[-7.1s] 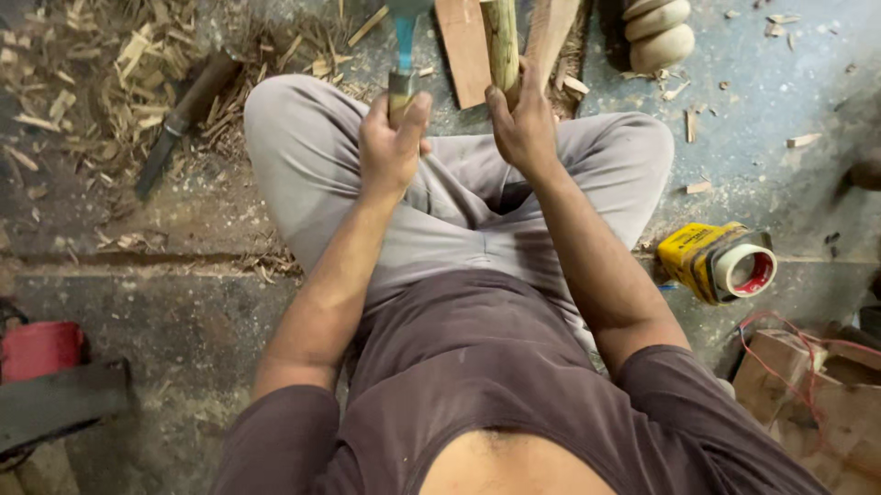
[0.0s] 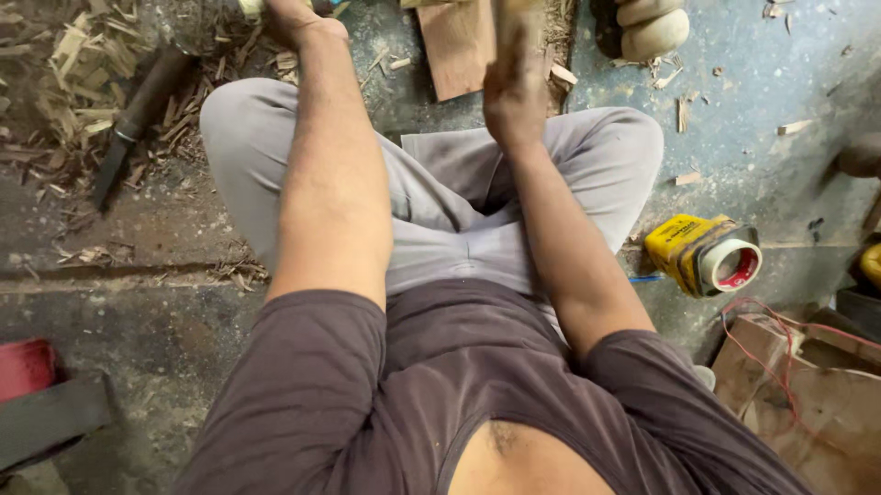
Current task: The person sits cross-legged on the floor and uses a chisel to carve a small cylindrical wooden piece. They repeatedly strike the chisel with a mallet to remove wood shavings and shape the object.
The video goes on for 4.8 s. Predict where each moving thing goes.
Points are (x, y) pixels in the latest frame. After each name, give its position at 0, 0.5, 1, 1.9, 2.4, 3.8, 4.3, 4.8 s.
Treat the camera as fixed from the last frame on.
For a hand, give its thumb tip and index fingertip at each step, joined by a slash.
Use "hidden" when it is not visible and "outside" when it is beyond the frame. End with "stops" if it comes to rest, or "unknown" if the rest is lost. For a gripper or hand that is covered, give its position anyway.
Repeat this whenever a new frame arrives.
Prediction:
chisel with blue blade and wooden handle: hidden hidden hidden (727, 16) (640, 213) (577, 20) outside outside
small cylindrical wooden piece: hidden hidden hidden (515, 55) (404, 32) (400, 40) (450, 30) (485, 22)
long wooden club mallet: (520, 34) (505, 24) (544, 7) (511, 57) stops
right hand: (498, 64)/(545, 5) (494, 85)/(532, 28) (494, 58)/outside outside/(749, 2) (623, 209)/(640, 161) outside unknown

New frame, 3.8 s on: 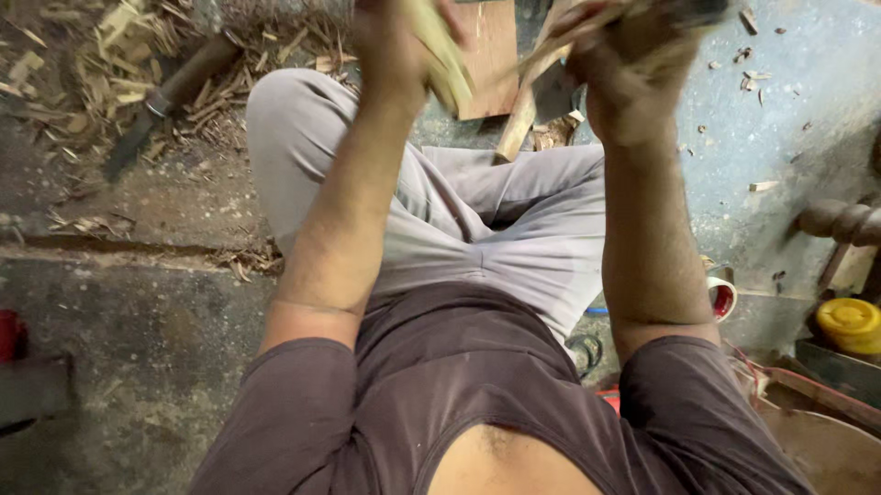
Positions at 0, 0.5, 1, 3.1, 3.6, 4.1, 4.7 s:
chisel with blue blade and wooden handle: (606, 58) (647, 48) (680, 41) hidden (604, 57) (613, 49) (627, 51)
small cylindrical wooden piece: (440, 58) (479, 59) (506, 60) (503, 54) (506, 63) (509, 71) (496, 61)

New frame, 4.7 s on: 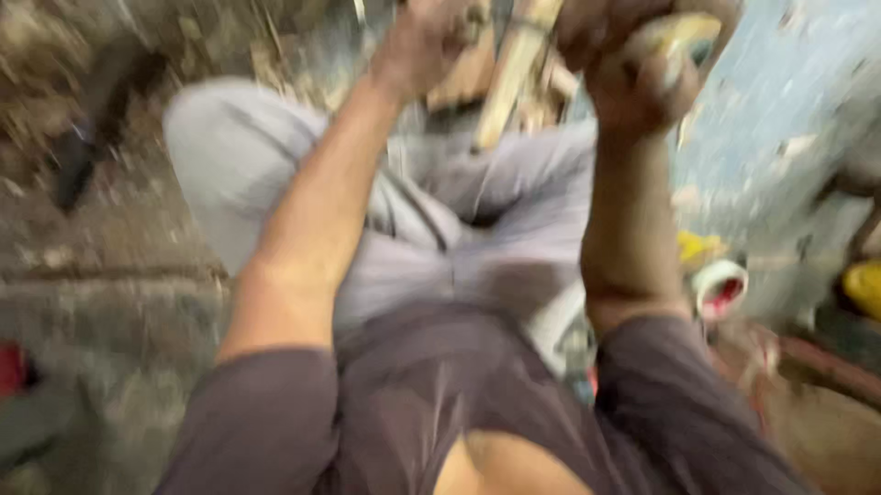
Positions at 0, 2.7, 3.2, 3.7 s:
chisel with blue blade and wooden handle: (613, 39) (639, 80) (613, 64) hidden
small cylindrical wooden piece: (472, 19) (337, 31) hidden hidden
left hand: (473, 37)/(478, 14) (332, 17)/outside unknown
right hand: (655, 95)/(631, 58) (669, 89)/(713, 55) (670, 86)/(720, 46) outside

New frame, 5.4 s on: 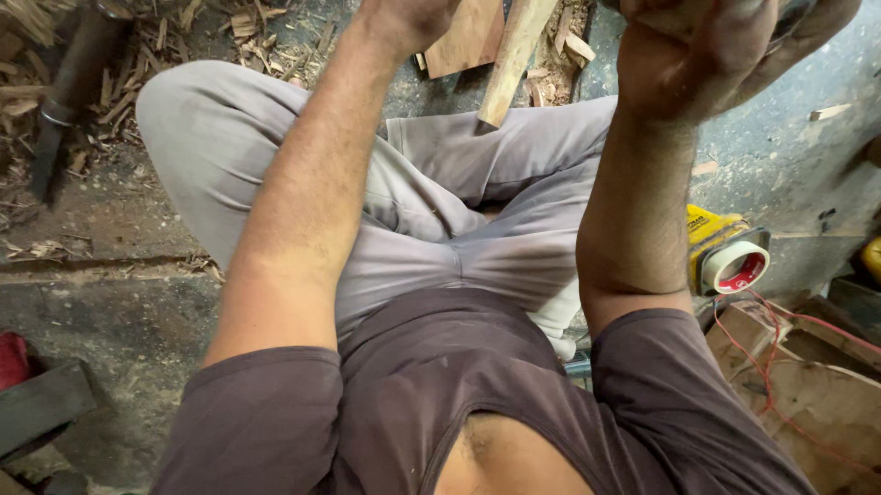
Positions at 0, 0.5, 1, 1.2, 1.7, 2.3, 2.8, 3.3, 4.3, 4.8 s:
chisel with blue blade and wooden handle: hidden (635, 34) (623, 22) (619, 36) (621, 23) (709, 40) (636, 13) (580, 4) (608, 24) (632, 33)

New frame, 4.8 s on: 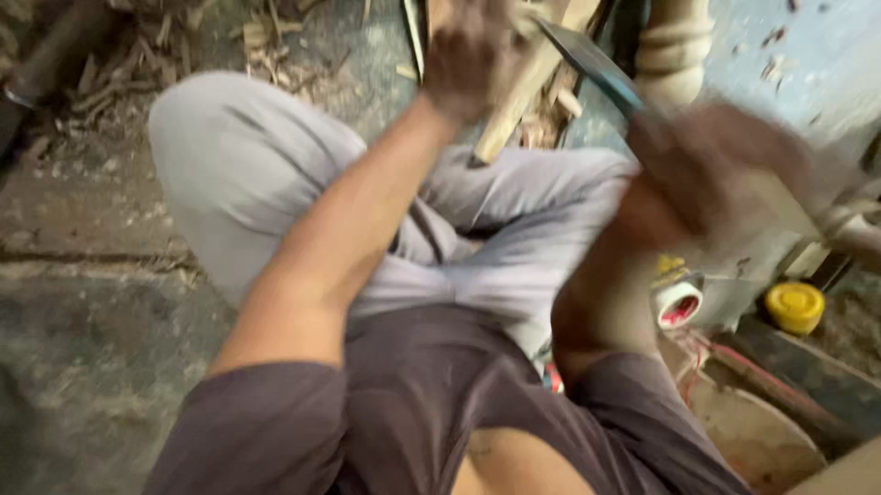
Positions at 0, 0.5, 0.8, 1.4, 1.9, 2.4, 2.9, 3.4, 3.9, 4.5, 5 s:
chisel with blue blade and wooden handle: (640, 121) (606, 113) (607, 105) (640, 178) (670, 137) (780, 171) (653, 133) (652, 123) (652, 113) (655, 109) (661, 109)
small cylindrical wooden piece: (527, 19) (515, 23) (518, 34) (520, 44) (523, 55) (553, 62) (506, 45) (518, 45) stops
left hand: (523, 36)/(500, 3) (514, 41)/outside (504, 55)/(495, 12) (516, 65)/(509, 14) (517, 63)/(510, 29) (533, 53)/(536, 38) (501, 57)/(490, 36) (512, 58)/(498, 41) stops
right hand: (717, 162)/(718, 155) (697, 206)/(686, 191) (675, 227)/(665, 212) (730, 314)/(720, 275) (816, 194)/(793, 183) outside/(860, 227) (823, 223)/(774, 175) (822, 195)/(770, 155) (814, 179)/(771, 141) (828, 170)/(779, 132) (839, 165)/(791, 129)

